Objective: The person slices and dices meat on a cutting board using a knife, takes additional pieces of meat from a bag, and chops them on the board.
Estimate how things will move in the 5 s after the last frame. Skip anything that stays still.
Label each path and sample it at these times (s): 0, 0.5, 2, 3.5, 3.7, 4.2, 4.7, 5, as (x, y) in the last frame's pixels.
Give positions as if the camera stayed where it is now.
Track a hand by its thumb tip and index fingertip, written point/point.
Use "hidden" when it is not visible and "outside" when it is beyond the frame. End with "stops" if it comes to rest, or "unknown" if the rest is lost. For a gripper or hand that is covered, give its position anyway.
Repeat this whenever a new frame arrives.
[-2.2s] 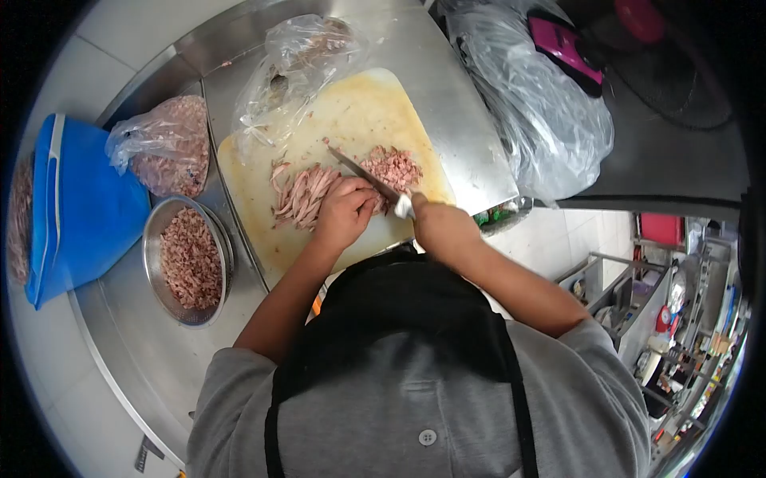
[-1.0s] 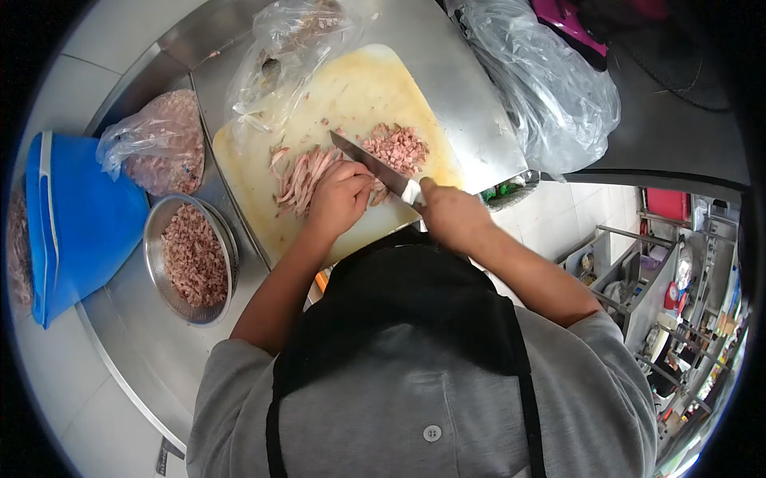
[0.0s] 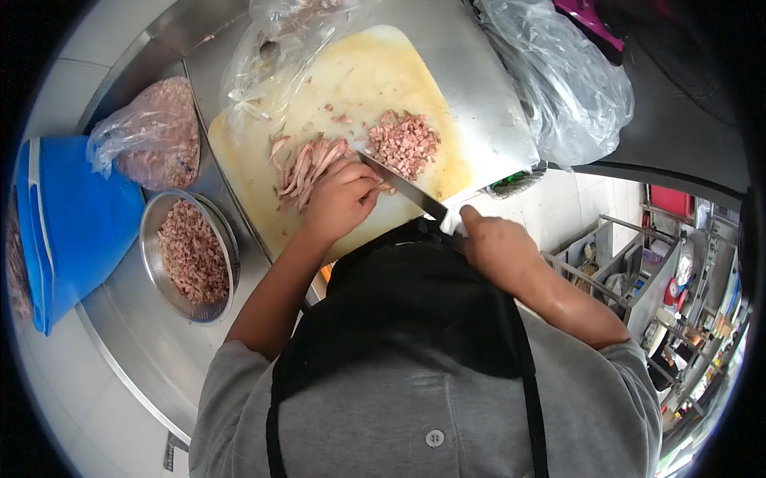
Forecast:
large kitchen knife: (419, 197) (401, 192) (435, 161) (409, 146) (408, 160) (400, 147) (413, 167) (405, 158)
bunch of pink meat strips: (308, 168) (308, 168) (357, 169) (366, 166) stops
left hand: (375, 189)/(374, 185) (371, 193)/(374, 189) (346, 137)/(319, 127) (382, 160)/(385, 156) (378, 159)/(378, 156) (379, 157)/(378, 154) (367, 161)/(363, 155) (368, 170)/(367, 160)
right hand: (469, 233)/(467, 222) (449, 229)/(449, 213) (475, 197)/(478, 189) (470, 191)/(463, 178) (466, 207)/(460, 196) (460, 185)/(454, 174) (474, 205)/(466, 190) (472, 199)/(461, 178)

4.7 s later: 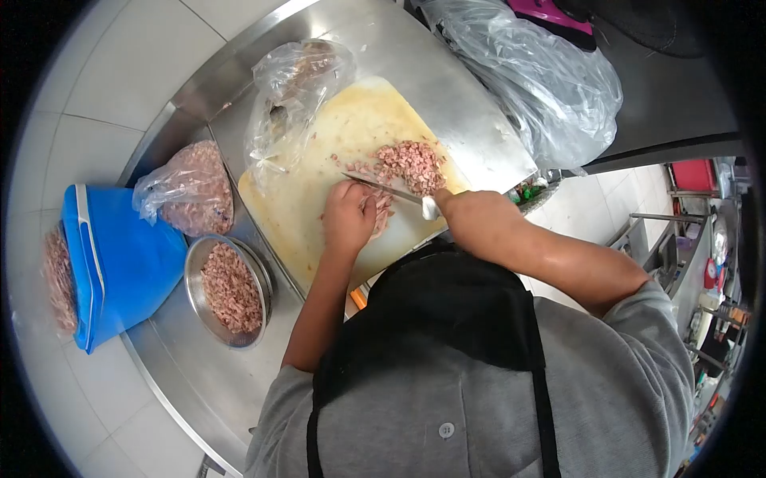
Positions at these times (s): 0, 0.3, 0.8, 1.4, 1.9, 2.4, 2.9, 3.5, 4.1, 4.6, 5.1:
large kitchen knife: (400, 195) (391, 189) (382, 198) (367, 193) (384, 190) (382, 192) (367, 193) (388, 200) (362, 198) stops
left hand: (368, 198)/(364, 193) (371, 205)/(368, 197) (365, 207)/(363, 201) (358, 205)/(355, 200) (358, 208)/(346, 194) (389, 215)/(356, 187) (373, 208)/(371, 203) (365, 211)/(361, 205) (365, 219)/(361, 212) (376, 223)/(367, 218) (365, 219)/(358, 210)
right hand: (458, 219)/(450, 207) (454, 213)/(444, 197) (442, 226)/(431, 214) (421, 202)/(417, 197) (424, 211)/(424, 193) (439, 213)/(432, 202) (425, 209)/(416, 200) (437, 216)/(435, 209) (416, 213)/(409, 203) (408, 207)/(407, 193) (417, 209)/(409, 200)

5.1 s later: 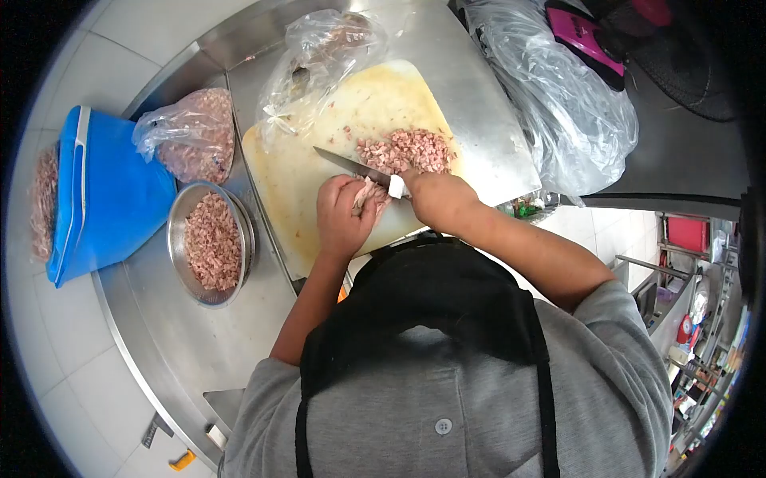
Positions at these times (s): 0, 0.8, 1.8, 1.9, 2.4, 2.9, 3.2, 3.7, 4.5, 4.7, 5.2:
large kitchen knife: (367, 172) (384, 190) (371, 184) (388, 199) (390, 171) (389, 174) (378, 177) (381, 179) (387, 187) (402, 182) (400, 180)
left hand: (367, 195)/(362, 185) (363, 195)/(362, 188) (360, 202)/(357, 195) (357, 201)/(354, 194) (374, 211)/(363, 199) (384, 198)/(375, 189) (382, 194)/(378, 187) (378, 194)/(376, 189) (366, 198)/(365, 189) (332, 164)/(336, 155) (378, 204)/(364, 189)
right hand: (422, 196)/(415, 186) (423, 210)/(415, 200) (432, 207)/(423, 194) (441, 220)/(433, 206) (427, 198)/(428, 182) (441, 198)/(439, 185) (432, 202)/(428, 194) (436, 196)/(429, 183) (435, 208)/(435, 197) (439, 210)/(443, 193) (440, 207)/(441, 190)

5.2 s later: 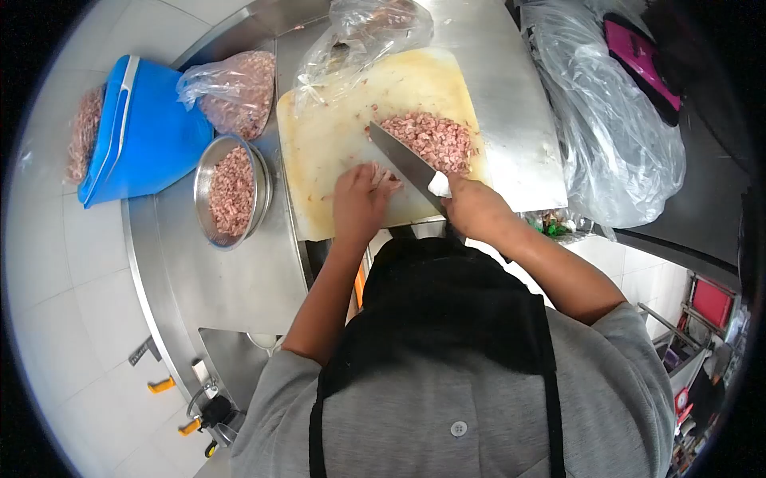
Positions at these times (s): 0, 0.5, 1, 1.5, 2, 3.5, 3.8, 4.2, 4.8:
large kitchen knife: (412, 165) (407, 167) (395, 188) (373, 167) (381, 189) (415, 187) (494, 217) (421, 210) (290, 210)
pile of diced meat: (431, 141) (431, 141) (431, 141) (431, 141) (431, 141) (431, 141) (424, 149) (410, 135) (369, 133)
left hand: (386, 185)/(375, 168) (363, 163)/(357, 164) (385, 190)/(384, 183) (380, 192)/(378, 185) (370, 189)/(369, 185) (346, 194)/(340, 178) (410, 191)/(377, 151) (408, 167)/(390, 140) (244, 172)/(223, 161)
right hand: (446, 200)/(453, 183) (443, 204)/(450, 195) (438, 227)/(439, 217) (422, 208)/(421, 198) (431, 232)/(430, 220) (442, 231)/(451, 217) (499, 252)/(504, 255) (428, 230)/(435, 225) (298, 228)/(303, 210)

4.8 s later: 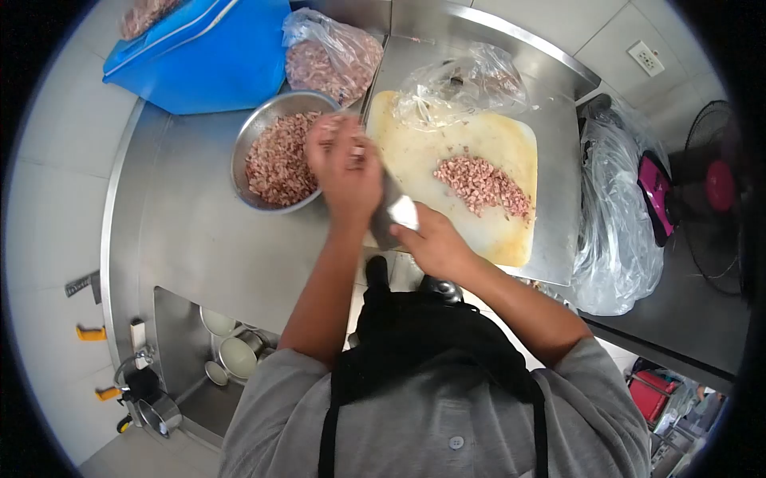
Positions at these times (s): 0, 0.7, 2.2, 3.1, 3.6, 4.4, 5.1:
large kitchen knife: (388, 206) (533, 242) (411, 169) (502, 181) (432, 180) (490, 172) (513, 167)
pile of diced meat: (482, 185) (482, 185) (482, 185) (484, 153) hidden hidden hidden
clear plastic bag: (463, 86) (463, 86) (463, 86) (463, 86) (463, 86) (463, 86) (487, 78)
left hand: (369, 142)/(357, 117) (460, 187)/(444, 152) (278, 137)/(276, 131) (487, 174)/(470, 134) (433, 163)/(419, 142) (315, 152)/(307, 144) (475, 71)/(484, 66)
right hand: (394, 227)/(398, 211) (526, 266)/(525, 274) (432, 211)/(435, 213) (504, 206)/(503, 210) (436, 218)/(437, 223) (498, 207)/(495, 204) (516, 202)/(513, 205)

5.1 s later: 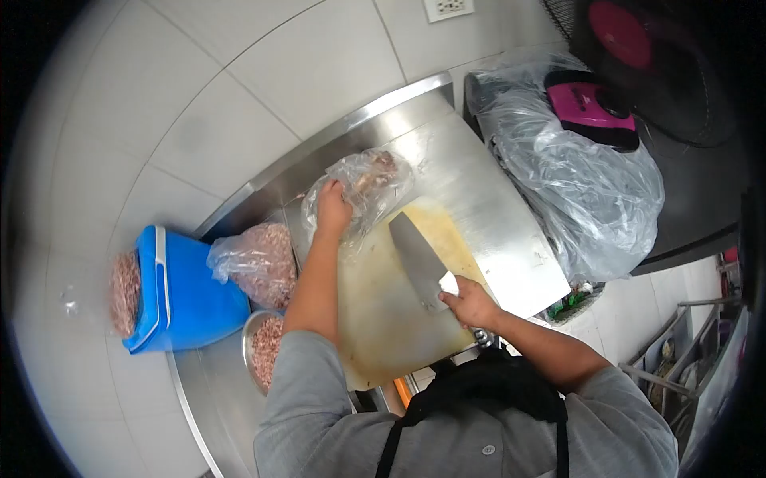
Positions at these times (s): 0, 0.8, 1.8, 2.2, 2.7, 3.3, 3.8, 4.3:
large kitchen knife: (423, 263) (424, 263) (435, 310) (421, 352) (462, 331) (472, 312) (422, 302) (393, 281)
clear plastic bag: (359, 191) (331, 211) (333, 277) (327, 282) (341, 250) (332, 320) (363, 350) (357, 343)
brown chunk of meat: (371, 177) (309, 219) (366, 308) (367, 310) (361, 294) (394, 287) (399, 290) (399, 280)
left hand: (344, 199)/(348, 185) (294, 200)/(296, 198) (358, 296)/(338, 306) (347, 300)/(336, 309) (333, 258)/(326, 227) (392, 318)/(382, 291) (412, 321)/(379, 291) (412, 314)/(384, 291)
right hand: (442, 294)/(449, 289) (445, 297)/(450, 283) (463, 332)/(468, 326) (452, 370)/(458, 361) (490, 360)/(498, 354) (498, 344)/(507, 337) (466, 335)/(466, 327) (427, 314)/(430, 307)

